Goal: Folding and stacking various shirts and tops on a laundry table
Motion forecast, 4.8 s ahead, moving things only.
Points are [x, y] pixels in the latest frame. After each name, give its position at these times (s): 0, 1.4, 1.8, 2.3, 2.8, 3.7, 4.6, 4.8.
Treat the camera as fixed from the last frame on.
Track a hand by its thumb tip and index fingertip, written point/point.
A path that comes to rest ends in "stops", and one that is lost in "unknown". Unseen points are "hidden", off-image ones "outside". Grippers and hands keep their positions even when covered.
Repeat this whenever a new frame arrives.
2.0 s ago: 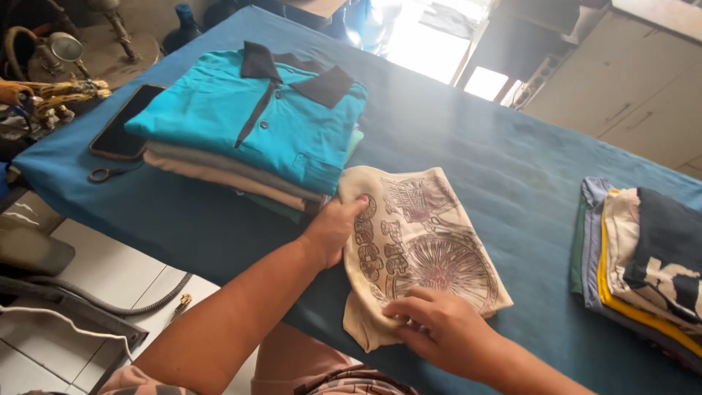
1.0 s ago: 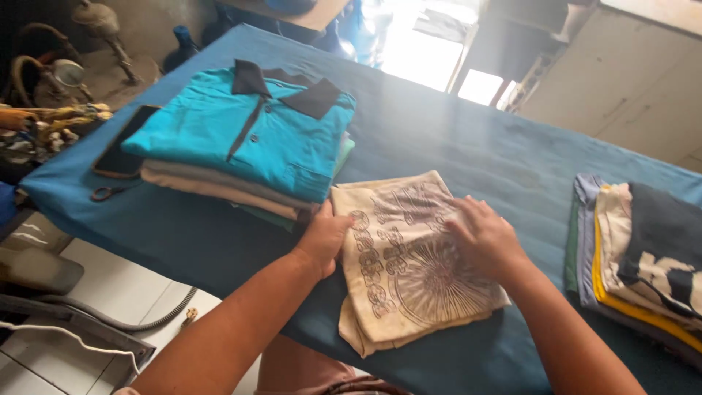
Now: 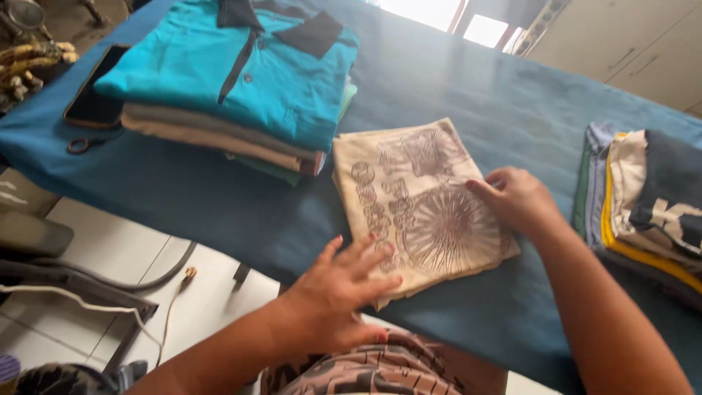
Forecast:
cream bicycle-print T-shirt: [422, 211] [442, 215] outside outside [691, 178] stops
turquoise polo with black collar: [241, 71] [241, 71] [241, 71] [241, 71] [241, 71] [440, 20] [429, 198] [427, 197]
left hand: [380, 332]/[396, 275] [403, 203]/[401, 178] outside [592, 210]/[577, 193] [426, 200]/[436, 176] [351, 124]/[372, 135] [443, 175]/[416, 137] [424, 181]/[402, 141]
right hand: [469, 183]/[487, 184] [479, 232]/[493, 225] outside [673, 231]/[695, 200] [404, 181]/[398, 153] outside [439, 174]/[461, 143] [442, 170]/[461, 143]

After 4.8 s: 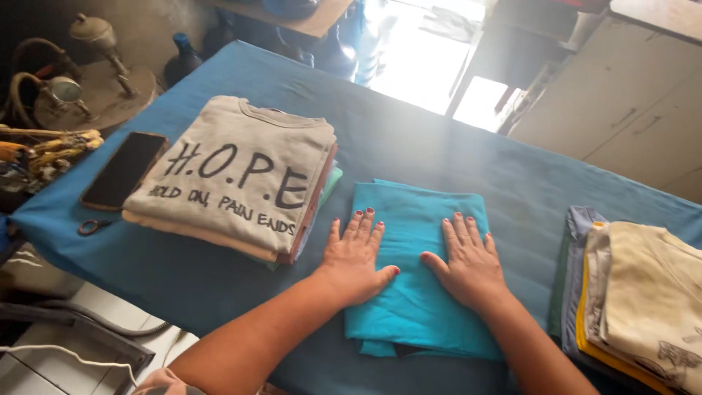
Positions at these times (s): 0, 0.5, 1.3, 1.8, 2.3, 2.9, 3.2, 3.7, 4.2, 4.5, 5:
turquoise polo with black collar: [417, 269] [436, 262] [431, 262] [426, 269] [424, 277] [424, 270] [418, 264] [423, 264] [440, 267] [584, 246] [423, 274]
left hand: [403, 268]/[386, 225] [434, 233]/[418, 198] [428, 229]/[417, 199] [427, 228]/[412, 194] [424, 228]/[411, 199] [416, 259]/[406, 222] [405, 332]/[402, 276] [409, 282]/[393, 235] [378, 302]/[352, 254] [375, 264]/[387, 243] [365, 277]/[357, 243]
right hand: [426, 252]/[446, 224] [433, 223]/[452, 203] [437, 227]/[461, 204] [436, 227]/[459, 203] [433, 226]/[455, 205] [445, 244]/[459, 217] [444, 314]/[470, 271] [422, 315]/[442, 268] [482, 252]/[492, 242] [555, 208]/[585, 173] [373, 347]/[375, 295]

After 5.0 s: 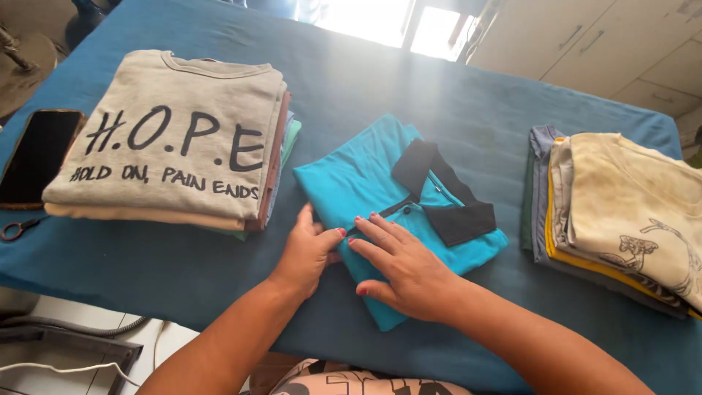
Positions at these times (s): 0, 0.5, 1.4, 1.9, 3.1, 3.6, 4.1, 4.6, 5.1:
turquoise polo with black collar: [397, 217] [402, 211] [403, 214] [393, 216] [385, 218] [388, 218] [390, 230] [439, 236] outside
left hand: [340, 229]/[326, 197] [384, 279]/[381, 226] [433, 231]/[439, 218] [436, 267]/[444, 233] [403, 183]/[385, 154] [372, 188]/[337, 152] [355, 191]/[341, 160] [361, 178]/[349, 178] [620, 132]/[605, 122]
right hand: [359, 295]/[353, 245] [430, 311]/[418, 261] [492, 217]/[489, 213] [476, 218]/[482, 202] [404, 135]/[409, 129] [373, 150]/[372, 131] [392, 186]/[390, 162] [438, 274]/[422, 281] outside

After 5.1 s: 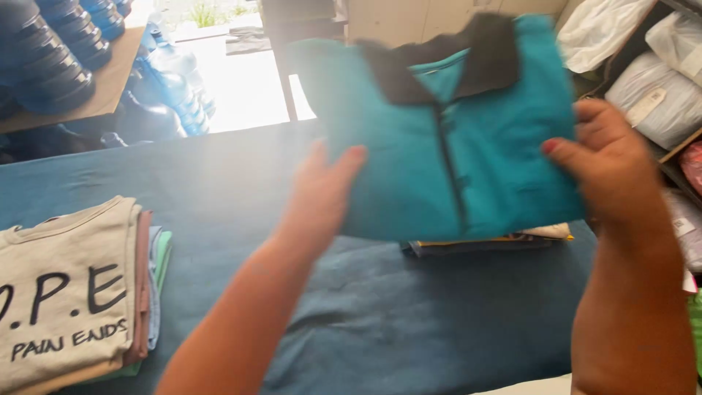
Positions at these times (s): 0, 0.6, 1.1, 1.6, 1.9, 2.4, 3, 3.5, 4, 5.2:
turquoise polo with black collar: [444, 132] [471, 180] [451, 190] stops
grey H.O.P.E T-shirt: [60, 296] [60, 296] [60, 296] [67, 256] [153, 161] [272, 278] [280, 285] [287, 282] [283, 282] [282, 276]
left hand: [357, 154]/[359, 145] [412, 186]/[393, 178] [318, 262]/[318, 239] [264, 258]/[266, 241] [247, 288]/[264, 267] [143, 350]/[152, 321] [274, 315]/[238, 278] [259, 302]/[219, 269] [253, 319]/[197, 285] [226, 357]/[195, 320]
right hand: [542, 151]/[562, 114] [473, 188]/[474, 166] [303, 246]/[283, 218] [28, 318]/[57, 315] [138, 123]/[142, 124] [211, 295]/[205, 281] [277, 257]/[280, 214] [249, 215]/[274, 188] [250, 241]/[258, 210] [275, 298]/[260, 263]

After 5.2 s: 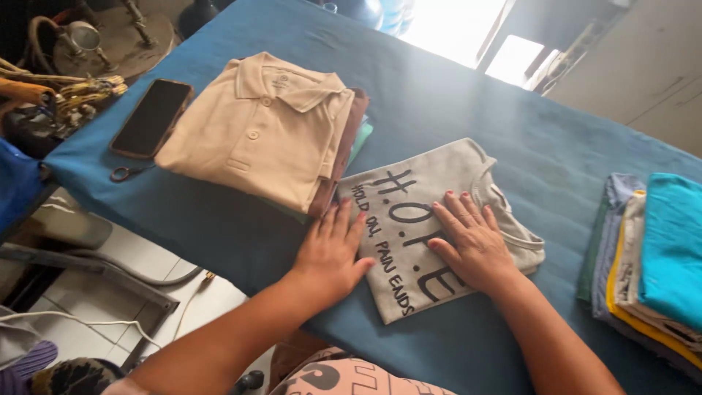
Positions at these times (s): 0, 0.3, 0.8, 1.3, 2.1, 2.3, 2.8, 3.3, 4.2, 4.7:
grey H.O.P.E T-shirt: [433, 228] [440, 233] [522, 194] [485, 286] [444, 288] [450, 278] [445, 283] [448, 296] [517, 252] [551, 257]
left hand: [372, 261]/[368, 215] [383, 267]/[404, 258] [480, 166]/[488, 150] [398, 238]/[371, 177] [430, 247]/[418, 205] [409, 235]/[390, 193] [373, 288]/[356, 231] [393, 270]/[382, 215] [439, 283]/[451, 245] [495, 229]/[478, 215]
right hand: [433, 245]/[437, 207] [468, 297]/[458, 242] [512, 223]/[534, 217] [512, 192]/[521, 166] [436, 236]/[458, 209] [488, 233]/[517, 212] [483, 313]/[518, 270] [469, 322]/[476, 300] [551, 289]/[542, 269] [543, 245]/[563, 217]

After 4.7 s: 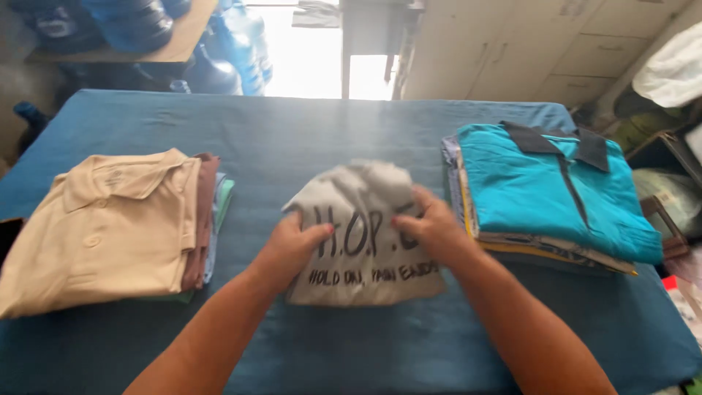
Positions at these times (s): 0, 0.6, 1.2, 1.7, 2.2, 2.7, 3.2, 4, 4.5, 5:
grey H.O.P.E T-shirt: [362, 236] [554, 167] [545, 178] stops
beige polo shirt: [104, 233] [104, 233] [104, 233] [148, 215] [310, 122] [347, 265] [343, 268] [349, 267] [349, 271] [353, 274]
left hand: [342, 227]/[334, 220] [506, 184]/[474, 153] [341, 217]/[345, 217] [317, 219]/[327, 215] [340, 274]/[353, 256] [240, 343]/[263, 324] [382, 347]/[372, 307] [413, 325]/[403, 261] [401, 298]/[383, 243] [404, 308]/[387, 252]
right hand: [392, 220]/[400, 191] [568, 176]/[572, 160] [316, 245]/[305, 217] [82, 301]/[51, 261] [303, 83]/[299, 91] [353, 352]/[324, 317] [408, 247]/[404, 237] [385, 217]/[388, 180] [373, 197]/[377, 180] [365, 197]/[392, 167]

